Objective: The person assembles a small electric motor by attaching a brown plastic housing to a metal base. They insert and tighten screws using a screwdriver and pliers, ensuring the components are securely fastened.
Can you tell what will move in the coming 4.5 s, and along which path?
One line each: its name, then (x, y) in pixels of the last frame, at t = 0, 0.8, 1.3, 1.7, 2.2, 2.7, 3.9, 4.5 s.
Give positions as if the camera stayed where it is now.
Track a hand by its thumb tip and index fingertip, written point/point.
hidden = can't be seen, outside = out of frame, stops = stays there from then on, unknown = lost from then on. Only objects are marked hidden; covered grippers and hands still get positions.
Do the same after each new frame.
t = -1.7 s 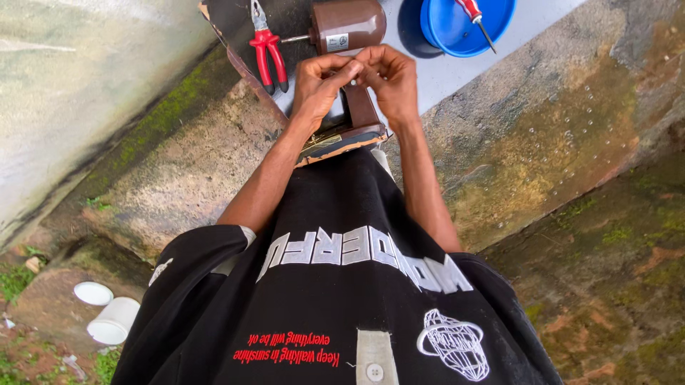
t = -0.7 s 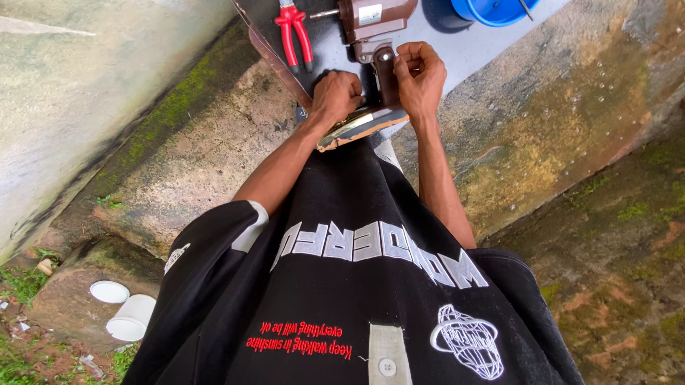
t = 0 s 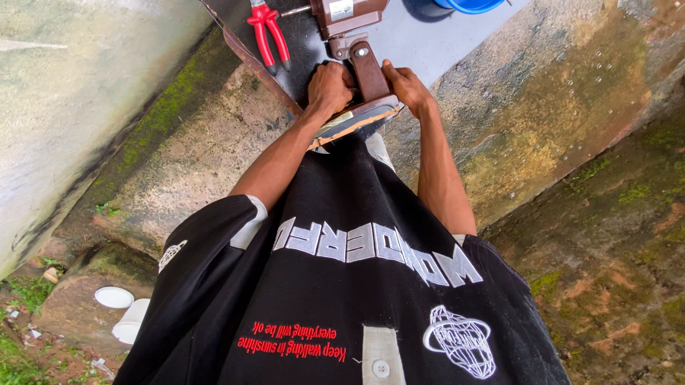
brown fan motor with stand and gold base: (361, 50) (361, 50) (372, 39) (365, 35) (368, 24) (373, 26) (378, 2) (352, 20)
brown plastic ring nut: hidden hidden (328, 81) (318, 58) (307, 32) (296, 8) hidden hidden
left hand: (348, 93)/(348, 85) (349, 77)/(345, 78) (343, 47)/(348, 44) (309, 32)/(307, 26) outside outside outside outside
right hand: (385, 62)/(387, 78) (396, 48)/(399, 45) (364, 63)/(390, 28) (359, 61)/(383, 28) (361, 50)/(385, 13) (342, 46)/(387, 25) outside (373, 17)/outside

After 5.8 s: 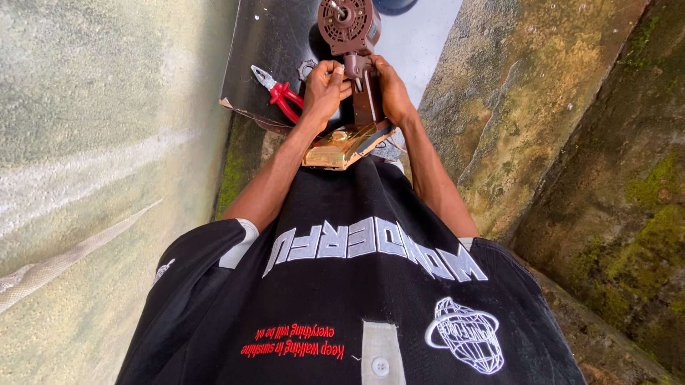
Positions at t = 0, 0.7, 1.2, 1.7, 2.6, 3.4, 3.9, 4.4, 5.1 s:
brown fan motor with stand and gold base: (356, 70) (355, 73) (346, 75) (346, 74) (349, 73) (378, 66) (382, 73) (374, 78) (358, 58)
left hand: (341, 69)/(344, 69) (334, 69)/(337, 68) (327, 67)/(330, 70) (329, 70)/(332, 75) (333, 68)/(336, 74) (351, 60)/(352, 59) (352, 48)/(341, 80) (350, 42)/(358, 58) (329, 29)/(331, 31)
right hand: (379, 61)/(361, 59) (375, 69)/(370, 71) (368, 81)/(361, 72) (363, 81)/(363, 76) (350, 101)/(374, 62) (382, 86)/(378, 66) (388, 93)/(375, 77) (375, 104)/(373, 90) (388, 110)/(369, 65)

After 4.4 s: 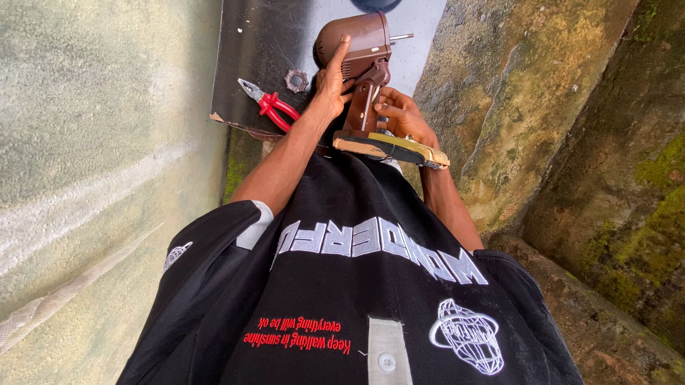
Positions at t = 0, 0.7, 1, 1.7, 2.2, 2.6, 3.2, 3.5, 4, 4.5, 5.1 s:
brown fan motor with stand and gold base: (371, 79) (352, 62) (349, 57) (347, 69) (349, 71) (347, 73) (350, 77) (350, 75) (352, 75) stops
left hand: (344, 46)/(353, 59) (320, 37)/(323, 35) (313, 31)/(311, 18) (331, 42)/(307, 16) (334, 45)/(307, 10) (338, 50)/(313, 20) (338, 53)/(312, 22) (340, 51)/(304, 23) (341, 54)/(312, 18) (345, 55)/(317, 22) (343, 53)/(320, 25)
right hand: (375, 106)/(371, 91) (388, 115)/(365, 69) (387, 114)/(365, 57) (342, 89)/(347, 65) (343, 89)/(347, 66) (344, 93)/(347, 70) (349, 96)/(351, 63) (331, 98)/(356, 54) (338, 101)/(350, 56) (352, 99)/(352, 67) (354, 93)/(353, 68)

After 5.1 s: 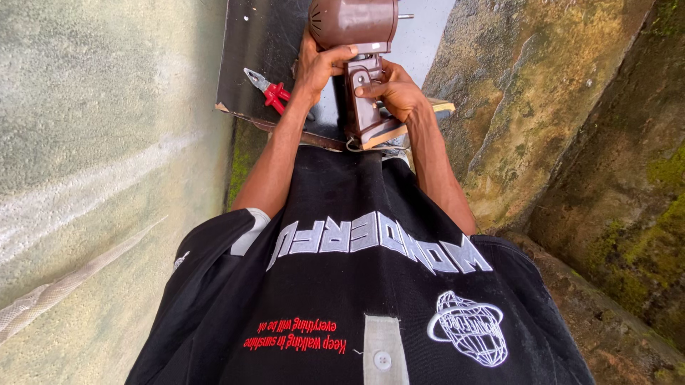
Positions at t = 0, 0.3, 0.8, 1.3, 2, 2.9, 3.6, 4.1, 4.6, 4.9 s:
brown fan motor with stand and gold base: (363, 75) (362, 78) (365, 76) (364, 77) (364, 77) (364, 69) (365, 74) (355, 62) (360, 66) (361, 68)
small metal fastener: hidden hidden (331, 73) (357, 79) hidden hidden hidden hidden hidden hidden
left hand: (351, 52)/(330, 23) (352, 54)/(334, 30) (331, 71)/(338, 67) (356, 77)/(355, 72) (357, 78)/(349, 71) (356, 62)/(355, 48) (350, 61)/(368, 59) (342, 61)/(370, 61) (347, 64)/(371, 73) (347, 68)/(372, 70)
right hand: (360, 93)/(361, 67) (357, 94)/(360, 70) (356, 90)/(367, 64) (353, 92)/(367, 66) (351, 92)/(368, 63) (374, 88)/(375, 54) (372, 79)/(372, 73) (369, 81)/(376, 78) (372, 76)/(374, 76) (377, 72)/(373, 94)

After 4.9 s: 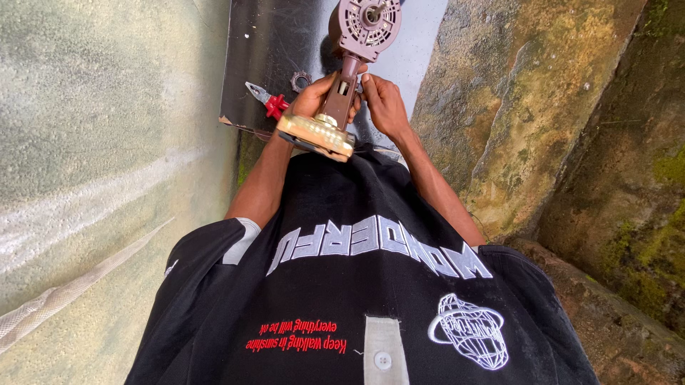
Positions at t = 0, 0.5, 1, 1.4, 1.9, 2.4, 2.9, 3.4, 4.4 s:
left hand: (336, 73)/(360, 75) (342, 76)/(363, 81) (343, 74)/(367, 76) (341, 70)/(370, 67) (341, 73)/(367, 75) (339, 69)/(366, 71) (340, 75)/(363, 69) (339, 71)/(364, 65) (340, 70)/(372, 68)
right hand: (365, 77)/(362, 99) (372, 79)/(369, 96) (368, 89)/(371, 88) (368, 89)/(368, 100) (369, 88)/(369, 93) (366, 93)/(368, 87) (374, 90)/(375, 80) (371, 85)/(373, 88) (376, 75)/(378, 105)

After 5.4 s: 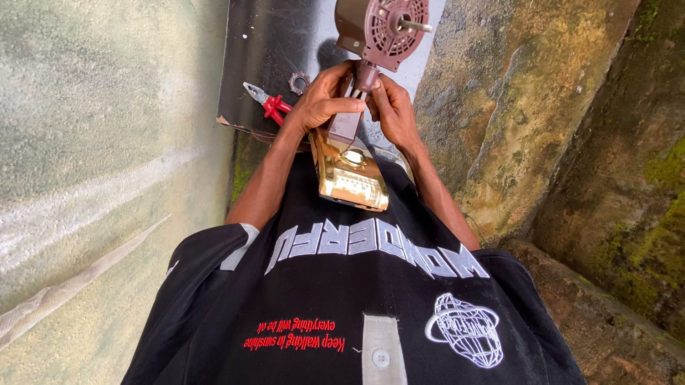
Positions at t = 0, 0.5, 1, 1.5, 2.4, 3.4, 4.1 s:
brown fan motor with stand and gold base: (363, 83) (363, 77) (355, 69) (339, 56) (345, 53) (300, 72) (288, 75)
left hand: (360, 105)/(369, 75) (364, 94)/(364, 42) (364, 71)/(355, 28) (339, 61)/(333, 49) (354, 61)/(328, 36) (308, 78)/(294, 69) (298, 83)/(290, 80)
right hand: (377, 82)/(365, 94) (378, 74)/(372, 71) (373, 52)/(379, 57) (371, 55)/(368, 48) (356, 52)/(356, 37) (313, 67)/(327, 67) (316, 55)/(306, 74)

